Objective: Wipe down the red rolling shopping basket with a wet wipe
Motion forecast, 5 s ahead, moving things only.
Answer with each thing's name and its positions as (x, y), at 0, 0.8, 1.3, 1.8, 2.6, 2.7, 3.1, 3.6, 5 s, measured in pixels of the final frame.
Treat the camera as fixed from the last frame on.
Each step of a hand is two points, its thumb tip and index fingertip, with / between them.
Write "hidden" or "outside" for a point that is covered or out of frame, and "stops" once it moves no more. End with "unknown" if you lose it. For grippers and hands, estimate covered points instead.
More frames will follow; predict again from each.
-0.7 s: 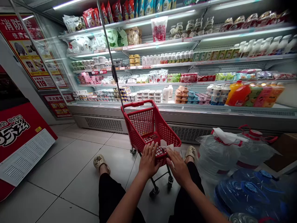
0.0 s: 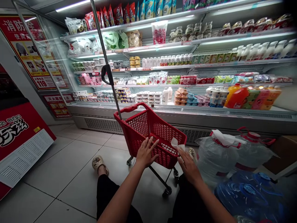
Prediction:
red rolling shopping basket: (148, 136) (141, 141) (139, 141) (138, 142) (139, 142) (139, 142) (139, 142) (140, 141) (142, 141)
white wet wipe: (178, 146) (168, 145) (164, 140) (163, 138) (166, 139) (153, 139) (152, 140) (142, 140) (147, 141)
left hand: (158, 154)/(158, 140) (158, 158)/(160, 144) (148, 151)/(146, 142) (148, 153)/(146, 144) (140, 152)/(138, 140) (140, 151)/(138, 138) (135, 152)/(137, 137) (139, 151)/(140, 138) (137, 154)/(140, 143)
right hand: (178, 159)/(177, 147) (164, 161)/(164, 148) (160, 153)/(159, 142) (164, 149)/(160, 140) (165, 150)/(161, 140) (154, 153)/(149, 142) (156, 154)/(150, 143) (145, 153)/(139, 144) (148, 150)/(142, 142)

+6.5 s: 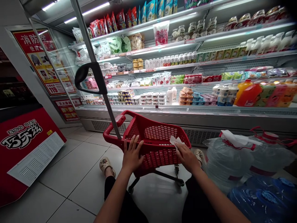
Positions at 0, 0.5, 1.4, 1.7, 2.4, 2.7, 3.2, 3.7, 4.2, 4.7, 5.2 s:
white wet wipe: (176, 141) (160, 140) (167, 142) (156, 139) (159, 144) (165, 150) (170, 150) (161, 156) (161, 156) (178, 151) (163, 160)
left hand: (141, 154)/(144, 141) (145, 152)/(145, 138) (145, 152)/(145, 137) (151, 155)/(153, 141) (149, 156)/(151, 140) (153, 152)/(149, 140) (158, 151)/(146, 141) (153, 151)/(146, 139) (150, 154)/(148, 143) (149, 155)/(149, 144) (148, 156)/(149, 144)
right hand: (176, 151)/(172, 143) (157, 154)/(157, 142) (165, 151)/(164, 143) (154, 152)/(153, 142) (156, 158)/(155, 146) (165, 166)/(162, 153) (173, 163)/(166, 154) (162, 179)/(158, 162) (160, 179)/(159, 161) (177, 169)/(175, 155) (168, 180)/(162, 165)

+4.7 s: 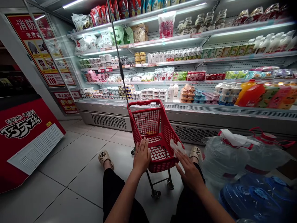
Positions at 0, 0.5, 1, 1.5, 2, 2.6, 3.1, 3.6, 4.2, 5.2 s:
red rolling shopping basket: (153, 134) (153, 134) (151, 133) (149, 134) (145, 133) (145, 132) (141, 135) stops
white wet wipe: (177, 147) (161, 155) (165, 154) (169, 148) (163, 139) (166, 143) (157, 152) (157, 140) (150, 156) (152, 157)
left hand: (147, 150)/(148, 139) (147, 151)/(148, 139) (161, 160)/(159, 148) (151, 160)/(152, 147) (145, 157)/(146, 145) (159, 165)/(159, 151) (140, 169)/(149, 157) (141, 170)/(148, 156) (141, 173)/(149, 157) (140, 174)/(148, 158)
right hand: (174, 164)/(173, 151) (165, 174)/(161, 160) (165, 175)/(163, 160) (171, 167)/(169, 153) (163, 158)/(163, 144) (165, 158)/(164, 145) (163, 172)/(158, 158) (159, 156)/(156, 144) (153, 165)/(150, 153) (154, 159)/(149, 149)

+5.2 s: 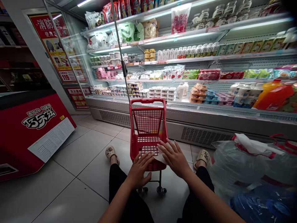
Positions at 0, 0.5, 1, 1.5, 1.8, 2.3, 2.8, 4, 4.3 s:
red rolling shopping basket: (148, 133) (149, 134) (148, 136) (154, 134) (157, 134) (164, 135) stops
white wet wipe: (161, 157) (163, 153) (163, 141) (161, 152) (159, 157) (170, 146) (180, 138) (171, 143) (168, 148)
left hand: (147, 173)/(156, 158) (148, 177)/(158, 160) (142, 176)/(153, 163) (140, 158)/(145, 159) (145, 156)/(147, 146) (144, 156)/(149, 143) (143, 159)/(149, 146) (151, 165)/(152, 150) (151, 165)/(156, 154)
right hand: (163, 159)/(158, 149) (164, 148)/(160, 139) (165, 155)/(158, 152) (158, 171)/(150, 161) (156, 163)/(148, 155) (160, 157)/(157, 146) (171, 145)/(167, 137) (168, 150)/(163, 142) (160, 159)/(156, 149)

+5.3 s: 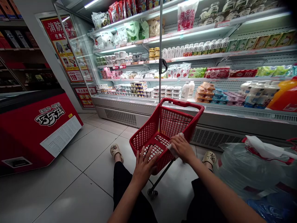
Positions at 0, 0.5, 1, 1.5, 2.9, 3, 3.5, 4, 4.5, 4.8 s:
white wet wipe: (174, 146) (177, 139) (183, 140) (163, 147) (161, 148) (178, 139) (168, 152) (183, 141) (180, 141) (196, 128)
left hand: (153, 165)/(159, 154) (148, 161)/(151, 147) (146, 161)/(152, 148) (146, 162)/(153, 148) (142, 164)/(146, 149) (142, 164)/(147, 149) (151, 166)/(152, 150) (154, 169)/(158, 152) (152, 167)/(158, 153) (151, 166)/(157, 152)
right hand: (171, 144)/(167, 143) (166, 146)/(164, 141) (175, 148)/(172, 137) (167, 153)/(162, 142) (164, 154)/(161, 143) (177, 143)/(174, 135) (151, 161)/(148, 152) (169, 148)/(165, 143) (181, 143)/(177, 134) (193, 134)/(191, 126)

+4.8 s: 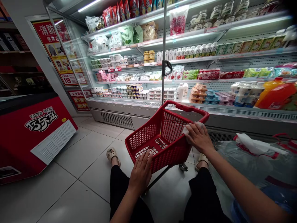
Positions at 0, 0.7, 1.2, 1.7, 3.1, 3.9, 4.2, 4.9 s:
red rolling shopping basket: (164, 137) (163, 137) (163, 135) (162, 134) (162, 132) (151, 132) (151, 131) (147, 132)
white wet wipe: (190, 129) (176, 138) (165, 150) (169, 141) (181, 154) (174, 149) (175, 155) (168, 161)
left hand: (147, 168)/(153, 154) (146, 167)/(151, 154) (147, 165)/(149, 151) (150, 166)/(149, 146) (160, 164)/(161, 147) (158, 167)/(160, 150) (159, 169)/(161, 151) (162, 161)/(162, 159)
right hand: (187, 135)/(186, 126) (177, 146)/(175, 135) (154, 166)/(152, 151) (171, 146)/(169, 135) (174, 168)/(179, 151) (174, 158)/(176, 144) (160, 166)/(162, 151) (175, 154)/(171, 151)

